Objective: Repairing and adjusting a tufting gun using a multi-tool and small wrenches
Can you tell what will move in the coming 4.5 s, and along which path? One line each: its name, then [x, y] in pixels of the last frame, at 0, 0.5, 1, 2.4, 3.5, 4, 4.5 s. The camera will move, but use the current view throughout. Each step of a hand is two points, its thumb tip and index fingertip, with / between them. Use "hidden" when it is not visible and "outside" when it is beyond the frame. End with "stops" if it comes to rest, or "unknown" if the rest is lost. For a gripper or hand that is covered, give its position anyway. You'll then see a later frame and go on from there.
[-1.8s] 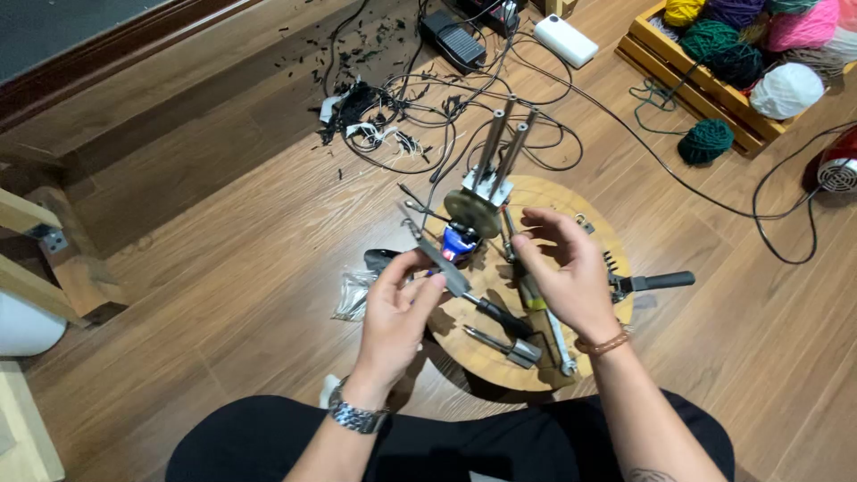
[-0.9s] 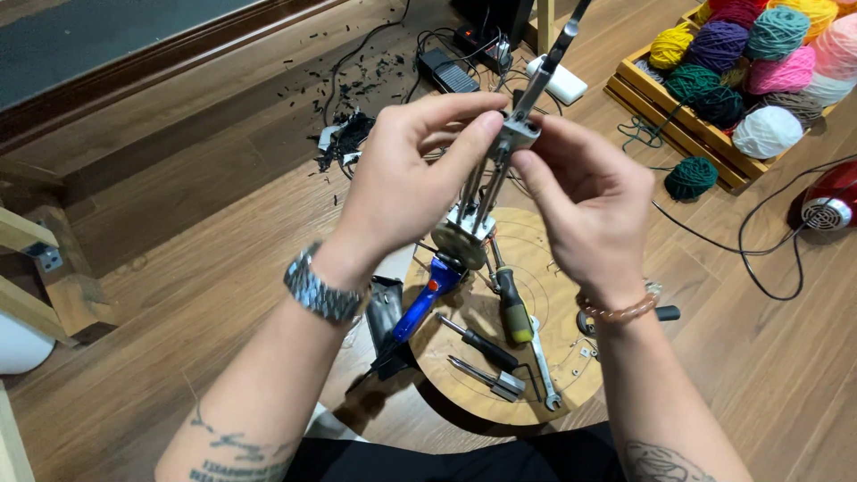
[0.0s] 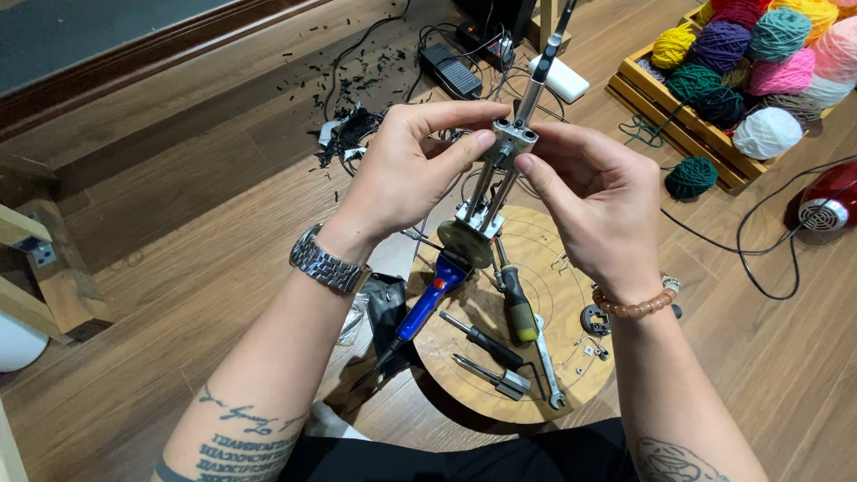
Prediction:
tufting gun with blue handle: [466, 241] [466, 241] [465, 240] [466, 244] [478, 246] [472, 255] [460, 268]
metal slider block with scissor blades: [526, 110] [525, 116] [526, 118] [504, 165] [498, 179] [488, 186] [484, 198]
metal block with black needle: [498, 380] [498, 380] [498, 380] [498, 380] [498, 380] [491, 377] [551, 323]
left hand: [491, 138]/[509, 111] [492, 144]/[511, 117] [489, 159]/[507, 113] [474, 190]/[491, 162] [513, 215]/[474, 182] [502, 215]/[473, 177] [471, 225]/[477, 185]
right hand: [518, 164]/[528, 127] [512, 173]/[528, 140] [503, 185]/[525, 145] [497, 203]/[510, 179] [540, 244]/[536, 229] [488, 394]/[500, 372] [546, 331]/[547, 320]

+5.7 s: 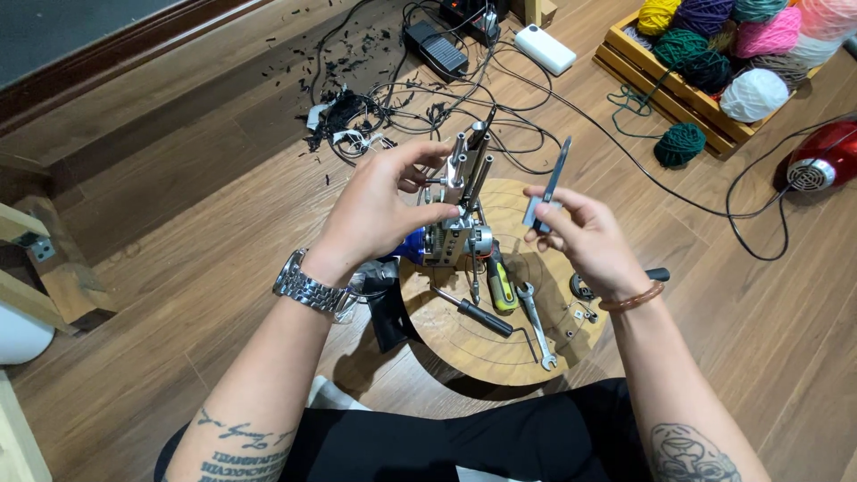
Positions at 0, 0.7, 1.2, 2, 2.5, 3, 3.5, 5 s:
metal slider block with scissor blades: [463, 167] [464, 161] [458, 156] stops
metal block with black needle: [546, 201] [515, 104] [496, 111] [494, 110] stops
left hand: [456, 216]/[448, 145] [485, 184]/[478, 125] [484, 175]/[480, 130] [482, 171]/[481, 129] [481, 171]/[481, 125] [481, 172]/[481, 127] [481, 171]/[481, 128] [497, 158]/[498, 109]
right hand: [539, 209]/[529, 190] [517, 150]/[515, 90] [503, 160]/[497, 103] [501, 160]/[488, 96] [496, 165]/[494, 107] [499, 161]/[499, 112] [496, 168]/[497, 117] [492, 176]/[503, 128]

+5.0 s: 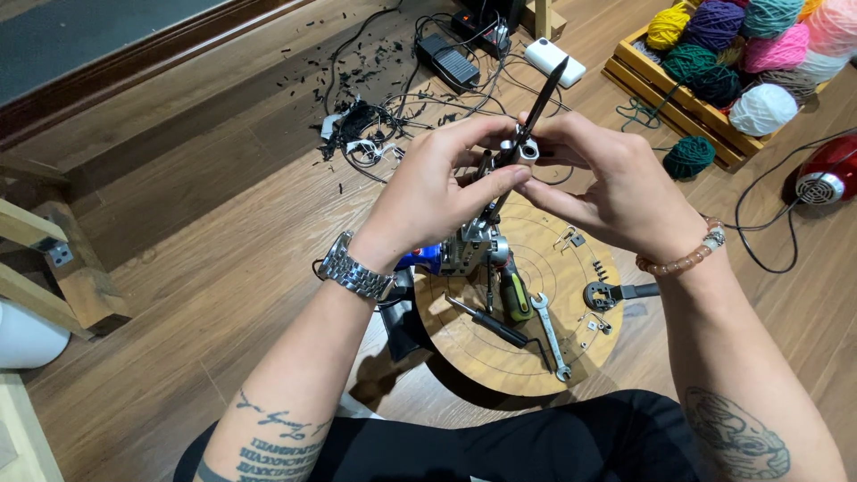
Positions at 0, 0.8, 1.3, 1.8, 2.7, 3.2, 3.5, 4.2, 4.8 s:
tufting gun with blue handle: [467, 246] [480, 224] [468, 195] [461, 196] [457, 196] stops
metal slider block with scissor blades: [487, 166] [488, 175] [482, 179] stops
metal block with black needle: [528, 134] [514, 158] [503, 154] [502, 153] [512, 167] [504, 162] stops
left hand: [527, 174]/[527, 127] [513, 186]/[501, 142] [518, 181]/[480, 153] [516, 181]/[477, 150] [501, 187]/[469, 154] [494, 193]/[463, 156] stops
right hand: [519, 191]/[531, 145] [510, 198]/[509, 153] [508, 191]/[498, 146] [514, 182]/[489, 135] [503, 203]/[481, 176] [504, 189]/[478, 161] [504, 182]/[476, 153] [509, 178]/[486, 152] [499, 189]/[472, 169]

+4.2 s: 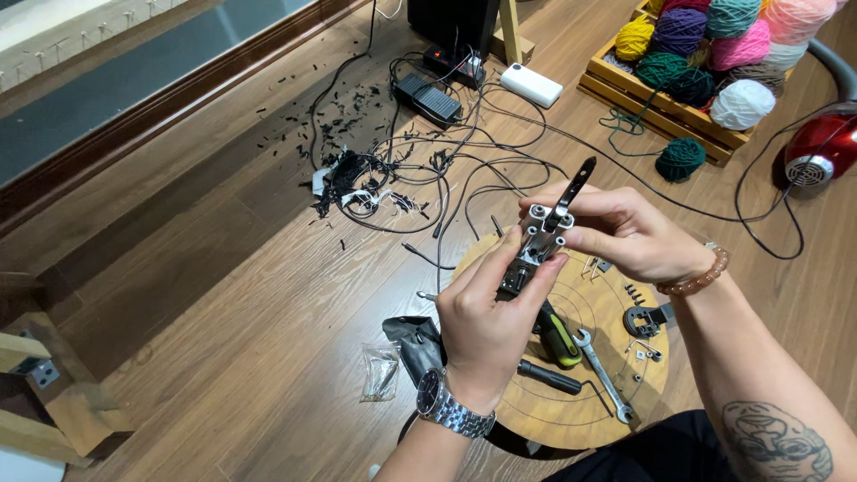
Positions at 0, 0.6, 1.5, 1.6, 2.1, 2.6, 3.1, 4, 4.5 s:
tufting gun with blue handle: [517, 276] [517, 273] [513, 291] stops
metal block with black needle: [556, 213] [552, 218] [543, 211] [544, 212] [542, 212] [538, 218] [538, 209] [540, 215] [540, 218]
left hand: [555, 261]/[518, 229] [559, 261]/[518, 227] [523, 231]/[530, 198] [525, 235]/[527, 191] [528, 234]/[539, 200] stops
right hand: [568, 238]/[530, 209] [558, 251]/[519, 230] [551, 234]/[527, 210] [553, 234]/[524, 210] [551, 232]/[526, 211] [543, 244]/[519, 220] [548, 229]/[525, 205] [545, 239]/[518, 224] [548, 245]/[516, 231]

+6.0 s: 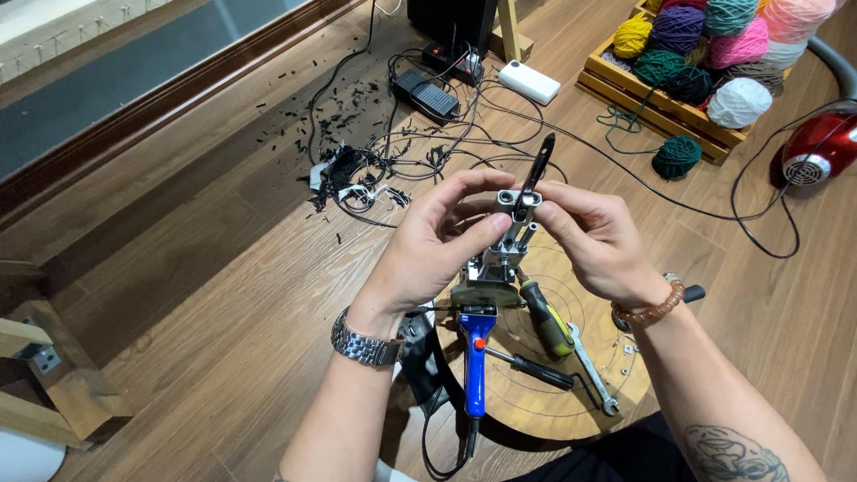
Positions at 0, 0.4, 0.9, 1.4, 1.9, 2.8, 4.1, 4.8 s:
left hand: [506, 222]/[515, 183] [506, 221]/[515, 177] [508, 223]/[514, 178] [504, 223]/[513, 177] [509, 221]/[517, 176] [531, 206]/[550, 157] [530, 236]/[521, 184] [506, 265]/[495, 208]
right hand: [540, 209]/[519, 201] [543, 205]/[520, 182] [542, 204]/[526, 182] [541, 201]/[522, 176] [515, 191]/[519, 168] [515, 206]/[522, 180] [516, 230]/[513, 188] [520, 261]/[520, 205]

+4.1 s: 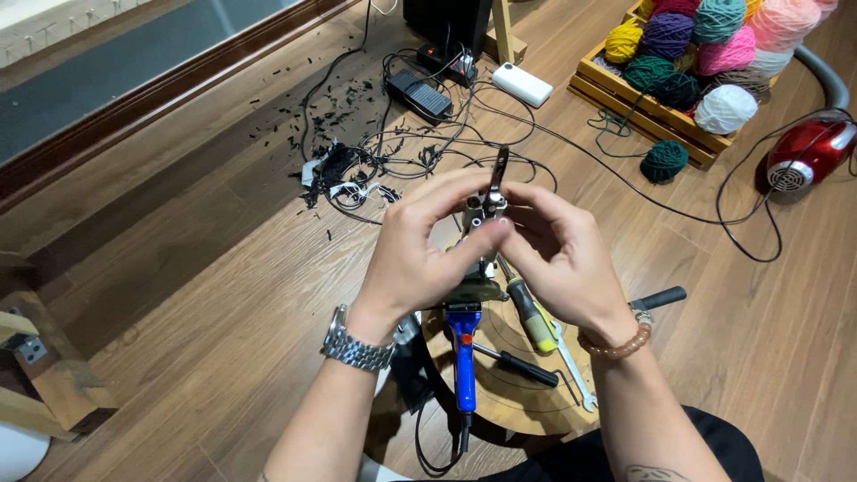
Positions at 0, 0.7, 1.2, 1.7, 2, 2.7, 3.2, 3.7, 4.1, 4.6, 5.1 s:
metal block with black needle: [491, 198] [496, 206] [497, 202] [496, 200] [496, 200] [501, 193] [503, 193] [499, 196] [499, 195] [507, 209] [508, 209]
left hand: [504, 228]/[497, 178] [485, 258]/[475, 203] [494, 258]/[477, 193] [496, 262]/[483, 183] [488, 247]/[483, 183] [496, 189]/[514, 150] [503, 181]/[525, 159] [501, 180]/[521, 158] [503, 180]/[523, 158] [508, 197]/[536, 177] [500, 195]/[524, 176]
right hand: [494, 224]/[492, 184] [500, 255]/[500, 201] [498, 252]/[506, 197] [497, 253]/[506, 191] [497, 250]/[510, 185] [500, 244]/[513, 176] [499, 234]/[513, 181] [500, 233]/[510, 183] [504, 230]/[507, 183] [505, 249]/[518, 195] [499, 237]/[516, 196]

